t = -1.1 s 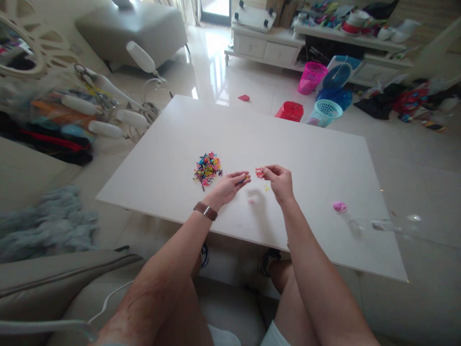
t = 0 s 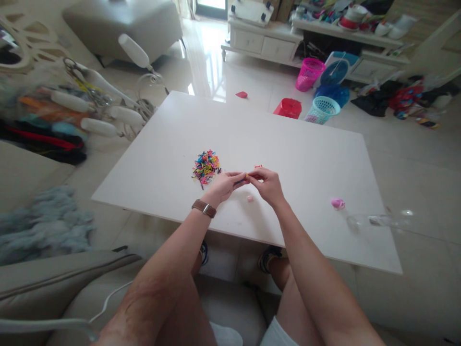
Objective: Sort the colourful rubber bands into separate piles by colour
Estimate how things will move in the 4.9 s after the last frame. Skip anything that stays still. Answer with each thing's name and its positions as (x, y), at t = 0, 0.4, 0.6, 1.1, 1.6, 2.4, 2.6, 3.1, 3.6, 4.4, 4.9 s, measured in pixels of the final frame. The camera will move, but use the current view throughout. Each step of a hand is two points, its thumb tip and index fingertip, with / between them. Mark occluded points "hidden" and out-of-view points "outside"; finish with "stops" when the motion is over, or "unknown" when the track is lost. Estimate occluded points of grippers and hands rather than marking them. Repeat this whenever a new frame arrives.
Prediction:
blue rubber band: hidden hidden hidden hidden hidden hidden (242, 180) (246, 177) (244, 187) (241, 191) hidden
left hand: (246, 175)/(247, 175) (235, 173)/(241, 169) (234, 172)/(241, 169) (242, 175)/(249, 173) (234, 176)/(237, 165) (233, 170)/(242, 170) (238, 173)/(246, 172) (238, 176)/(241, 172) (239, 172)/(235, 172) (245, 176)/(242, 176) (227, 168)/(233, 169)
right hand: (246, 177)/(245, 177) (268, 183)/(266, 184) (268, 183)/(267, 182) (245, 182)/(241, 179) (256, 176)/(256, 177) (243, 178)/(241, 174) (244, 181)/(242, 183) (248, 177)/(248, 180) (245, 186)/(243, 186) (239, 181)/(241, 179) (242, 188)/(240, 189)

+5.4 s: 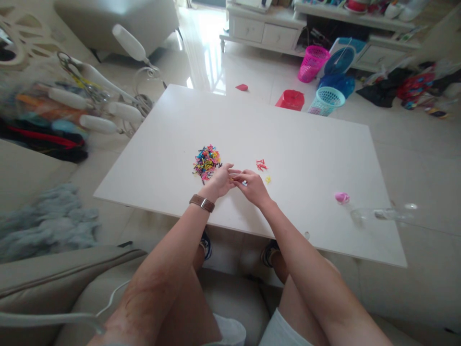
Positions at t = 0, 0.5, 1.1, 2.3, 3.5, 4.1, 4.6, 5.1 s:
handful of mixed-colour rubber bands: hidden hidden hidden (193, 160) (196, 165) (200, 166) (236, 180) (243, 187)
left hand: (234, 165)/(241, 169) (231, 167)/(231, 170) (212, 171)/(214, 171) (198, 157)/(197, 158) (196, 158)/(192, 159) (200, 159)/(200, 155) (235, 168)/(246, 172) (245, 174)/(255, 180)
right hand: (236, 182)/(232, 181) (269, 176)/(265, 177) (260, 177)/(260, 177) (257, 178)/(256, 180) (255, 180)/(252, 183) (254, 180)/(252, 183) (253, 170)/(252, 171) (247, 183)/(246, 183)

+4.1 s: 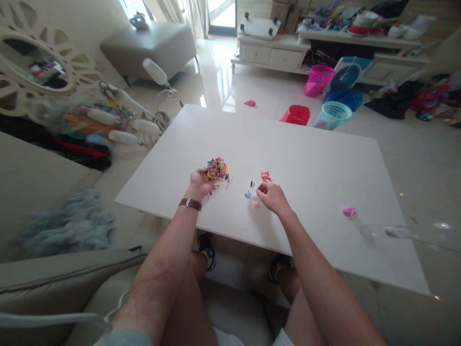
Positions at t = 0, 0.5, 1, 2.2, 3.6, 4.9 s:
handful of mixed-colour rubber bands: (208, 177) (241, 190) (248, 197) (232, 185) (246, 190) (249, 193)
left hand: (208, 170)/(208, 166) (240, 179)/(251, 183) (249, 185)/(259, 191) (231, 178)/(239, 174) (247, 183)/(254, 180) (250, 183)/(258, 186)
right hand: (258, 191)/(256, 194) (257, 181)/(256, 182) (252, 194)/(250, 194) (255, 184)/(255, 183) (256, 181)/(256, 183) (252, 193)/(248, 190)

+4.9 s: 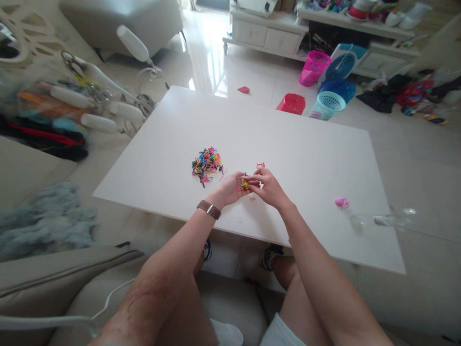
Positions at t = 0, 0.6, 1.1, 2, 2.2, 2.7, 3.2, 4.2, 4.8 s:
yellow rubber band: hidden hidden hidden (248, 183) (248, 183) (250, 181) (269, 178) stops
right hand: (248, 185)/(244, 182) (271, 178)/(272, 178) (269, 184)/(268, 177) (251, 183)/(249, 185) (252, 184)/(250, 185) (254, 182)/(250, 183) (271, 178)/(268, 178) (275, 184)/(273, 183) (275, 184)/(269, 181)

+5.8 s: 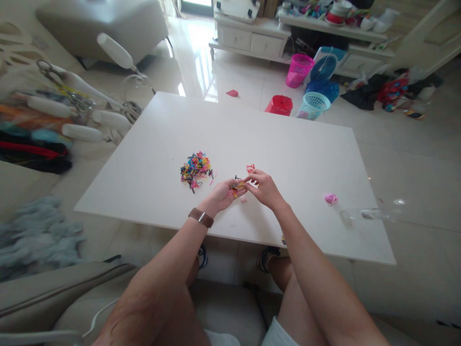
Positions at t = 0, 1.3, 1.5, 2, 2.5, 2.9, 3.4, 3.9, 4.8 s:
handful of mixed-colour rubber bands: (235, 187) (236, 188) (237, 188) (228, 183) (234, 187) (237, 190) (215, 178) (224, 180) (217, 179)
left hand: (240, 183)/(244, 180) (240, 184)/(246, 180) (240, 184)/(246, 180) (230, 177)/(237, 173) (236, 177)/(248, 179) (240, 179)/(251, 182) (213, 169)/(220, 164) (220, 167)/(232, 164) (215, 168)/(222, 163)
right hand: (244, 184)/(243, 185) (244, 188)/(243, 188) (247, 188)/(246, 190) (263, 183)/(262, 182) (241, 183)/(238, 182) (245, 184)/(243, 186) (241, 189)/(239, 192) (237, 178)/(237, 180) (247, 191)/(245, 195)

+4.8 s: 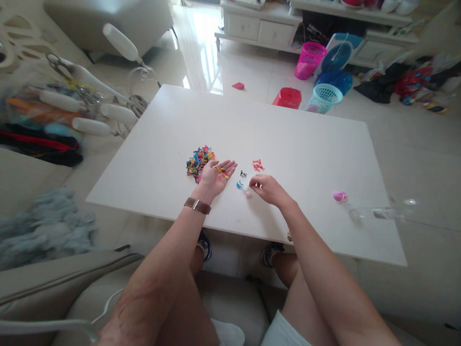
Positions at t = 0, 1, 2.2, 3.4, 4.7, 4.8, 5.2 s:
handful of mixed-colour rubber bands: (223, 173) (224, 172) (238, 180) (230, 178) (240, 179) stops
left hand: (221, 162)/(229, 157) (224, 164)/(230, 158) (241, 171)/(241, 174) (233, 171)/(235, 164) (241, 173)/(246, 170) stops
right hand: (253, 186)/(250, 190) (249, 196)/(248, 198) (237, 187)/(236, 190) (250, 202)/(250, 203) (247, 180)/(246, 183) (248, 179)/(245, 182) (245, 183)/(242, 182)

